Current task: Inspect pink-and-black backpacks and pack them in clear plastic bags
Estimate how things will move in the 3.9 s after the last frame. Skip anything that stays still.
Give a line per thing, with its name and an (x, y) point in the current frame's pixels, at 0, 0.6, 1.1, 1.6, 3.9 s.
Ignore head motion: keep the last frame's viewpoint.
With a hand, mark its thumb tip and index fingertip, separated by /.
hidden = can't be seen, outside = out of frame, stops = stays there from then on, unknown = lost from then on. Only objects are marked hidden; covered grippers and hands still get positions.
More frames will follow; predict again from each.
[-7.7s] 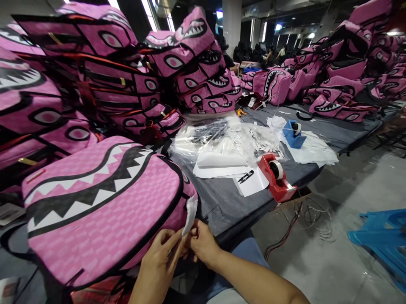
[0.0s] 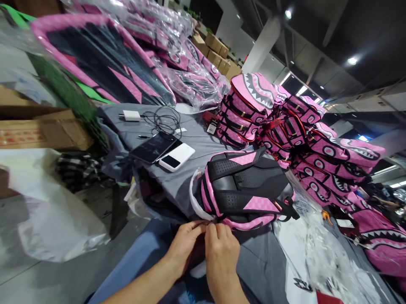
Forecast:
small white wrapping sheet: (202, 258) (211, 238) (211, 239) (204, 252) hidden
right hand: (217, 227)/(209, 231) (218, 241)/(216, 229) (219, 229)/(214, 230) (219, 230)/(214, 235) (255, 275)/(247, 283)

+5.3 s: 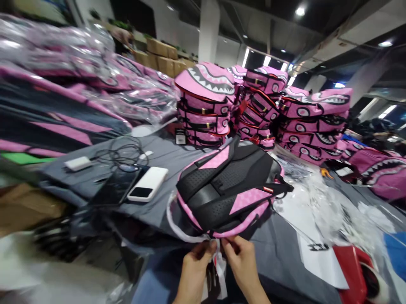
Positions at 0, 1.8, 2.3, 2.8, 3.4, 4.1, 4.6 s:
pink-and-black shark backpack: (227, 187) (237, 185) (230, 166) (209, 160) (219, 159) (232, 163) (238, 181)
left hand: (215, 241)/(215, 242) (214, 149)/(210, 153) unknown

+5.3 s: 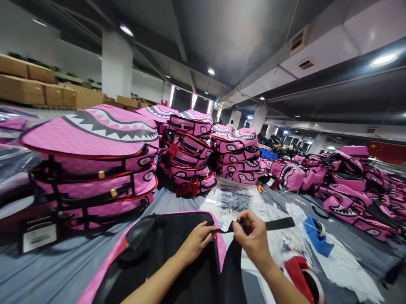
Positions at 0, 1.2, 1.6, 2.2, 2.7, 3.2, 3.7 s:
pink-and-black shark backpack: (174, 262) (164, 276) (174, 267) outside outside (155, 298) (154, 277)
right hand: (232, 227)/(237, 230) (214, 199)/(214, 198) (184, 227)/(191, 213) (190, 261)/(189, 243) (180, 246)/(180, 234) (183, 231)/(179, 223) (196, 222)/(193, 211)

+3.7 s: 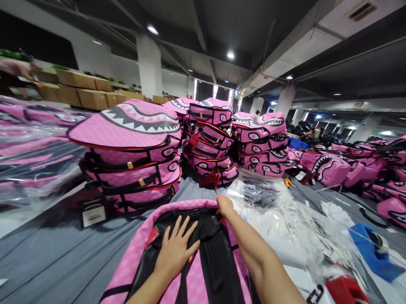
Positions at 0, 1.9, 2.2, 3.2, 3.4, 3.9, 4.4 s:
pink-and-black shark backpack: (181, 262) (178, 287) (180, 287) (184, 280) (187, 274) (191, 277) (190, 286)
left hand: (195, 240)/(196, 222) outside outside/(193, 298) (192, 271)/(206, 270) (188, 278)/(207, 277) (196, 279)/(207, 279) (202, 278)/(208, 277)

